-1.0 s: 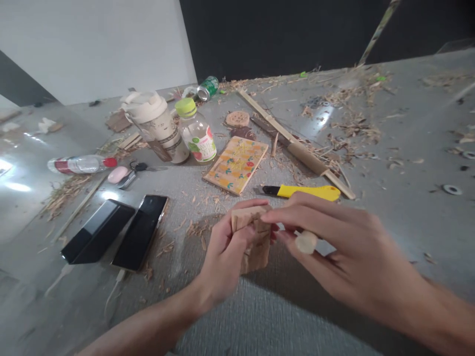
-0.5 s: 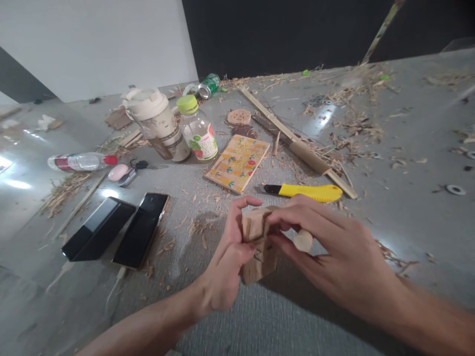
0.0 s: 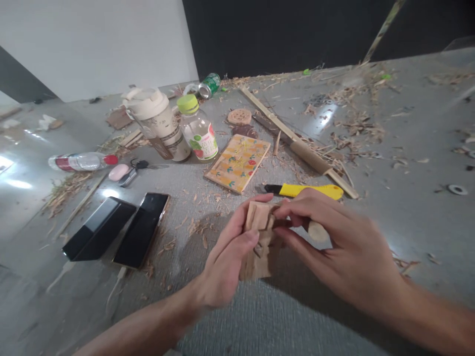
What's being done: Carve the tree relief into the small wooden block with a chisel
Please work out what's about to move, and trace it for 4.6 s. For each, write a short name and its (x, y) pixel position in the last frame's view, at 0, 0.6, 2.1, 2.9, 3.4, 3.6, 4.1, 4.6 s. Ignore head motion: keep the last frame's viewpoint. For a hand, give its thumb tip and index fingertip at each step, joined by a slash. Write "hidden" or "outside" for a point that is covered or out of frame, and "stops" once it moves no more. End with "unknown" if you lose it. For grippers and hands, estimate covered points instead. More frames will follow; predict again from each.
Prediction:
small carved wooden block: (257, 240) (268, 230) (286, 251) (273, 249) (280, 256) (281, 256) (282, 259) (275, 250)
carving chisel with pale wooden handle: (315, 230) (329, 241) (331, 213) (410, 182) (384, 192) (374, 196) (390, 208) (390, 218)
left hand: (256, 228)/(270, 200) (269, 252)/(278, 203) (283, 285)/(301, 234) (266, 236)/(275, 209) (275, 241)/(291, 219) (276, 242)/(291, 220) (280, 240)/(288, 221) (274, 234)/(276, 215)
right hand: (279, 223)/(276, 225) (289, 228)/(291, 239) (288, 239)/(296, 230) (363, 159)/(341, 200) unknown

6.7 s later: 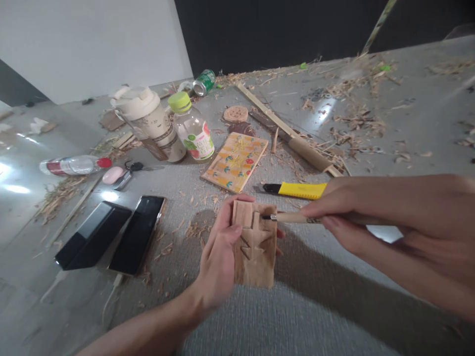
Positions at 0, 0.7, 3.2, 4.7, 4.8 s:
small carved wooden block: (255, 244) (255, 243) (266, 233) (273, 236) (273, 236)
carving chisel with pale wooden handle: (319, 218) (335, 222) (344, 212) (319, 236) (319, 236)
left hand: (247, 222)/(249, 205) (250, 216)/(250, 201) (261, 237)/(270, 215) (266, 247)/(278, 223) (266, 247)/(278, 223)
right hand: (320, 215)/(305, 222) (320, 217)/(305, 225) (322, 208)/(322, 204) (300, 231)/(305, 250) (300, 232)/(306, 253)

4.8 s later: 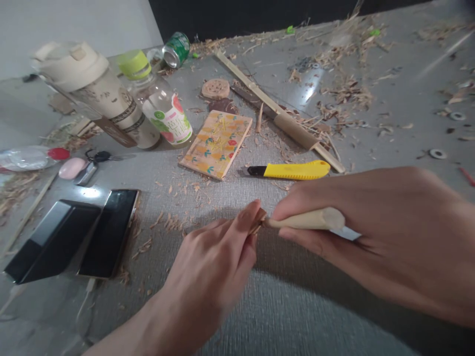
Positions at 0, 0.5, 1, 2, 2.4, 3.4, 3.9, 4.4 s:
small carved wooden block: (258, 222) (256, 223) (233, 231) (228, 232) (231, 233) (226, 225) stops
carving chisel with pale wooden handle: (306, 221) (299, 229) (302, 224) (309, 214) (311, 215) (315, 206) (317, 202) (308, 214)
left hand: (250, 235)/(263, 208) (242, 234)/(260, 214) (219, 203)/(236, 200) (212, 199)/(219, 180) (214, 201)/(219, 177) (207, 195)/(209, 173) (206, 191)/(209, 169) (210, 194)/(213, 172)
right hand: (284, 219)/(291, 239) (282, 230)/(278, 242) unknown

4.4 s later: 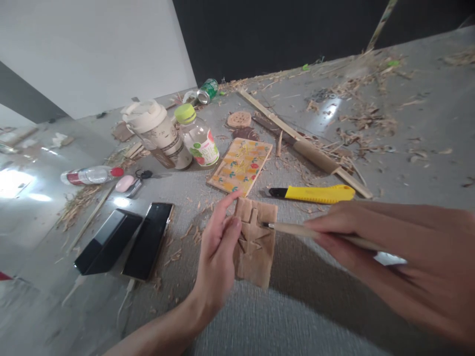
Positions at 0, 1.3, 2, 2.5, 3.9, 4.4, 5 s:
small carved wooden block: (255, 243) (257, 249) (255, 253) (255, 255) (259, 259) (256, 263) (255, 263)
carving chisel with pale wooden handle: (329, 237) (297, 237) (295, 245) (294, 251) hidden (303, 244) (303, 245)
left hand: (239, 213)/(240, 194) (239, 219)/(248, 199) (258, 225)/(245, 212) (256, 227)/(240, 216) (261, 241)/(238, 208) (258, 244)/(236, 211) (257, 242)/(237, 210)
right hand: (322, 234)/(311, 242) (333, 242)/(316, 259) unknown

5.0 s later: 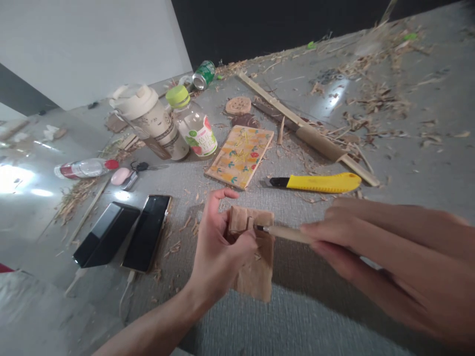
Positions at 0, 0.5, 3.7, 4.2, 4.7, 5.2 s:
carving chisel with pale wooden handle: (306, 237) (305, 233) hidden hidden (310, 240) (301, 224)

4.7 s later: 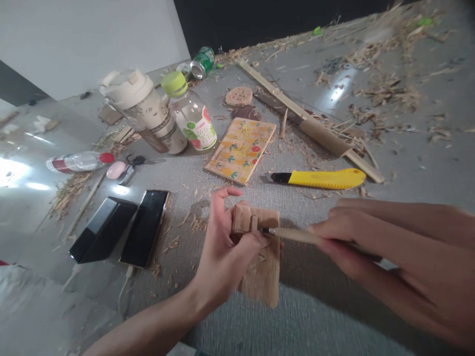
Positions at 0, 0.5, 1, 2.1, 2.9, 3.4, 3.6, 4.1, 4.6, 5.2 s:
small carved wooden block: (260, 257) (255, 248) (253, 248) (255, 236) stops
carving chisel with pale wooden handle: (315, 239) (305, 222) (313, 214) (295, 203) stops
left hand: (264, 232)/(238, 200) (254, 233)/(240, 197) (254, 230)/(242, 197) (247, 220)/(241, 193) (250, 223)/(240, 193) stops
right hand: (321, 244)/(321, 248) (310, 219)/(307, 230) (327, 216)/(319, 227) (301, 206)/(300, 210) stops

